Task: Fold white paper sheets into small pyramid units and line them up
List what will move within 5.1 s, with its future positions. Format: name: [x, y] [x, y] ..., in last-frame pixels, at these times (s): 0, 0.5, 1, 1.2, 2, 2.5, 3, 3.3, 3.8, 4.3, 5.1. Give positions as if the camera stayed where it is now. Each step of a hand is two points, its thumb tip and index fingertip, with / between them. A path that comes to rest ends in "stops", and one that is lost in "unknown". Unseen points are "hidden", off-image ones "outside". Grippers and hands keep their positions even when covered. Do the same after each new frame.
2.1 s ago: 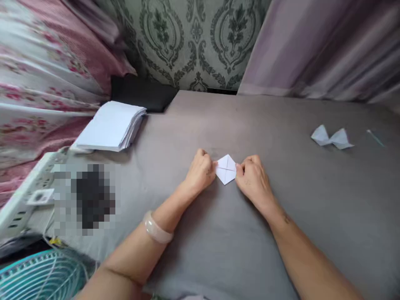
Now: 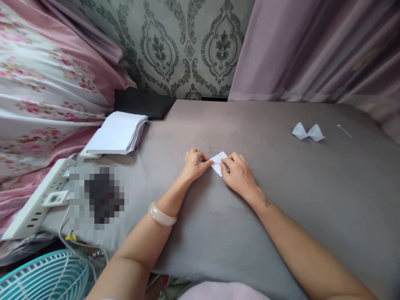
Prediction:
folded white paper: [218, 163] [224, 158] [225, 163] [226, 167] [224, 158] [224, 158] [223, 158] [223, 159] [224, 158] [221, 163] [217, 165]
left hand: [212, 162]/[208, 162] [218, 152]/[209, 153] [217, 154]/[210, 151] [224, 161]/[222, 154] [221, 160]/[217, 151] [218, 155]/[215, 152] [216, 153]/[213, 152] [217, 153]/[213, 153] [219, 154]/[212, 149] [220, 155]/[220, 151] [217, 153]/[217, 155]
right hand: [223, 164]/[220, 164] [231, 150]/[238, 143] [228, 152]/[228, 160] [225, 155]/[224, 154] [228, 151]/[228, 152] [228, 151]/[229, 155] [229, 152]/[231, 158] [229, 152]/[231, 158] [229, 153]/[234, 159] [227, 156]/[230, 162] [221, 158]/[224, 156]

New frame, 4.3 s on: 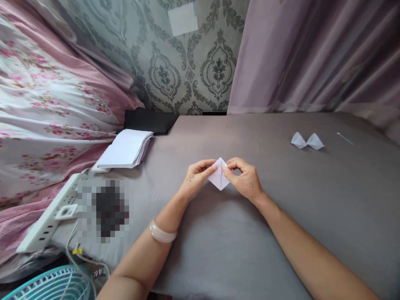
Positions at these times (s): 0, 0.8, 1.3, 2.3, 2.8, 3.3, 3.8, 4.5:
folded white paper: [220, 174] [216, 177] [211, 174] [221, 170] [217, 174] [215, 176] [220, 161] [222, 167]
left hand: [218, 167]/[219, 163] [215, 165]/[216, 166] [211, 162]/[210, 165] [216, 165]/[217, 166] [213, 163]/[213, 165] [214, 162]/[211, 164] [220, 169]/[217, 167] [213, 171]/[219, 170]
right hand: [225, 167]/[228, 173] [220, 170]/[223, 168] [220, 169]/[221, 177] [223, 165]/[224, 166] [219, 169]/[218, 168] [218, 173]/[217, 173] [223, 165]/[227, 164] [232, 166]/[226, 167]

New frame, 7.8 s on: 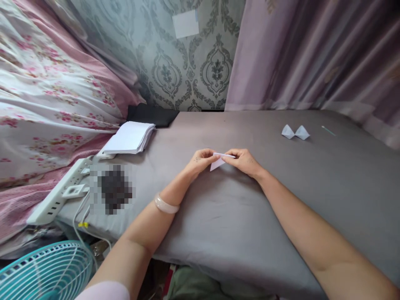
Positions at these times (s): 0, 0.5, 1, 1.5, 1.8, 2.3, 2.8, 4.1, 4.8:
folded white paper: [218, 161] [225, 163] [219, 150] [217, 152] [218, 153] [219, 152] [221, 154] [220, 151] [219, 157]
right hand: [222, 158]/[222, 159] [229, 148]/[228, 153] [219, 154]/[222, 164] [231, 143]/[225, 155] [223, 150]/[222, 151] [221, 153]/[225, 150] [221, 152]/[222, 154] [224, 151]/[227, 150] [221, 152]/[222, 149]

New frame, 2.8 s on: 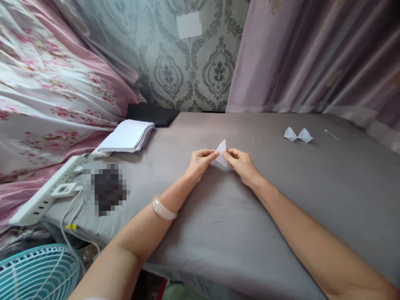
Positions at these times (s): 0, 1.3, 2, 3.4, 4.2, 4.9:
folded white paper: [221, 154] [221, 150] [220, 157] [228, 173] stops
left hand: [221, 152]/[220, 153] [222, 152]/[215, 151] [221, 150]/[219, 151] [219, 163]/[222, 163] [226, 175]/[224, 178] [224, 168]/[221, 171]
right hand: [222, 151]/[222, 154] [225, 150]/[228, 150] [222, 151]/[223, 148] [227, 168]/[238, 173] [238, 179]/[232, 178] [236, 170]/[236, 176]

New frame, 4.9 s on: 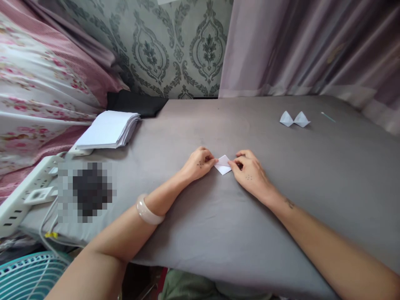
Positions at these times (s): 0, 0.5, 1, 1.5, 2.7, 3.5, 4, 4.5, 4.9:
left hand: [217, 160]/[214, 163] [216, 161]/[214, 163] [215, 160]/[223, 159] [216, 161]/[223, 161] [217, 166]/[217, 169] [215, 162]/[214, 166] [216, 161]/[213, 165] [216, 160]/[223, 157] [217, 161]/[227, 161]
right hand: [230, 161]/[231, 167] [229, 161]/[233, 167] [232, 163]/[236, 163] [233, 166]/[222, 161] [232, 171]/[231, 172] [231, 163]/[233, 169] [230, 162]/[233, 169] [229, 162]/[235, 167] [238, 158]/[235, 156]

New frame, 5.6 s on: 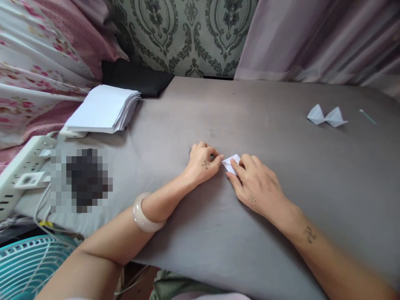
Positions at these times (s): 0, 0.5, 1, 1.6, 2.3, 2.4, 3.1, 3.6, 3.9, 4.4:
folded white paper: [231, 163] [234, 166] [243, 170] [252, 175] [243, 175] [241, 180] [244, 159] [237, 164] stops
left hand: [222, 156]/[220, 159] [225, 162]/[223, 163] [235, 162]/[231, 162] [250, 170]/[243, 170] [243, 173]/[241, 168] [246, 173]/[242, 171] [241, 163]/[233, 160] [231, 166]/[229, 169] [227, 166]/[228, 170] [226, 163]/[224, 165]
right hand: [230, 174]/[230, 163] [239, 160]/[238, 153] [249, 163]/[243, 162] [272, 158]/[255, 175] [250, 178]/[251, 187] [248, 178]/[250, 187] [241, 167]/[244, 172] [247, 167]/[244, 171] [244, 171]/[241, 171] [245, 164]/[242, 167]

